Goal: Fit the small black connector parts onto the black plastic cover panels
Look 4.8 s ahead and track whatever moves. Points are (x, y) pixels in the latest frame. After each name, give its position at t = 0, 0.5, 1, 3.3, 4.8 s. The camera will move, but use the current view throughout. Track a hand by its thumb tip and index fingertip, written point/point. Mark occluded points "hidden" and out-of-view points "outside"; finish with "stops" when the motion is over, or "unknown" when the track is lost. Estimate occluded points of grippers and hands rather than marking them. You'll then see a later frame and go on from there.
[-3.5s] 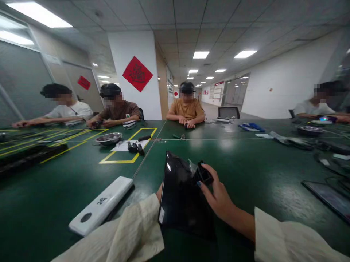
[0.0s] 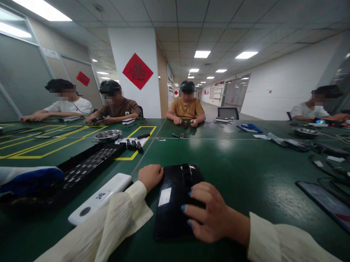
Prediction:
glossy black plastic cover panel: (178, 199) (189, 187) (198, 183) hidden (279, 162)
small black connector part: (186, 175) (191, 167) (197, 163) hidden (285, 150)
left hand: (163, 169)/(159, 175) (162, 162)/(161, 172) (172, 166)/(168, 176) (172, 171)/(168, 182) (172, 171)/(167, 182)
right hand: (191, 220)/(181, 205) (186, 229)/(166, 220) (178, 217)/(172, 202) unknown

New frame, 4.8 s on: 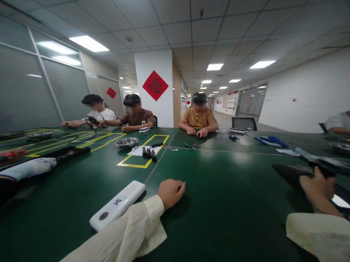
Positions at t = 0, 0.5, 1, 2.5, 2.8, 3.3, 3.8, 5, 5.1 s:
glossy black plastic cover panel: (312, 186) (312, 186) (312, 186) (312, 186) (312, 186) (316, 186) (318, 188) (315, 174) (313, 169)
small black connector part: (322, 171) hidden hidden (187, 190) stops
left hand: (184, 183)/(179, 194) (185, 184)/(179, 194) (185, 184)/(180, 195) (184, 181)/(186, 180) (186, 185)/(189, 184) stops

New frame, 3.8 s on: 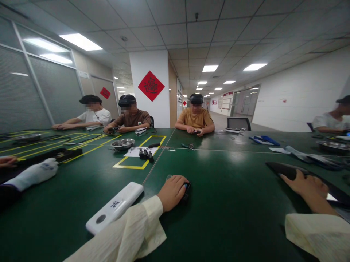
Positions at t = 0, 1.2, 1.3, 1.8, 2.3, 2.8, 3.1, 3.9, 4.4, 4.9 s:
glossy black plastic cover panel: (307, 183) (304, 170) (303, 166) (253, 159) (226, 177) (219, 197) (219, 203) stops
right hand: (284, 172)/(299, 172) (282, 174)/(298, 171) (279, 172)/(293, 168) (237, 170)/(244, 164) (209, 188)/(218, 178) (207, 182)/(217, 182) (213, 176)/(217, 185) unknown

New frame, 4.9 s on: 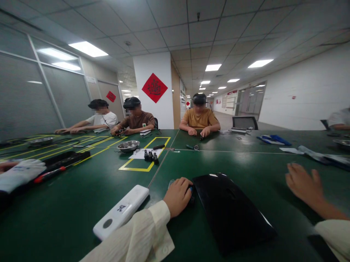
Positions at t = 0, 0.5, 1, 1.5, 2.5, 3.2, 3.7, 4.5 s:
small black connector part: (192, 194) (191, 196) hidden hidden hidden (205, 186) (229, 174) (229, 181)
left hand: (190, 188)/(194, 187) (189, 184)/(193, 179) (193, 188)/(197, 188) (202, 223)/(210, 220) (202, 215)/(208, 210) (203, 213)/(212, 206) (204, 218)/(212, 211) (206, 218)/(211, 214)

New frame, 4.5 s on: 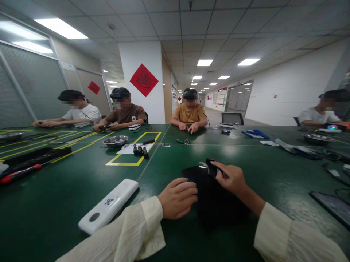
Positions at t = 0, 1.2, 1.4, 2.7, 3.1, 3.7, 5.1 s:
left hand: (192, 205)/(197, 201) (191, 205)/(196, 200) (191, 205)/(196, 201) (191, 206)/(196, 202) (191, 205)/(195, 202) (184, 181)/(192, 189) (182, 180)/(186, 186)
right hand: (219, 171)/(212, 164) (225, 166)/(217, 162) (225, 163)/(222, 158) (222, 168)/(225, 176) (223, 168)/(225, 175) (209, 183)/(205, 184) (210, 171)/(207, 163)

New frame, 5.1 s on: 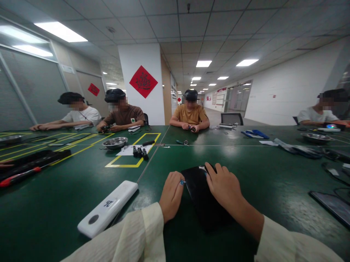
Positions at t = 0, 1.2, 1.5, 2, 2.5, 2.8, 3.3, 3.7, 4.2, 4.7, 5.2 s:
glossy black plastic cover panel: (212, 196) (202, 188) (200, 189) (196, 188) (197, 188) (197, 187) (197, 188) (191, 191) stops

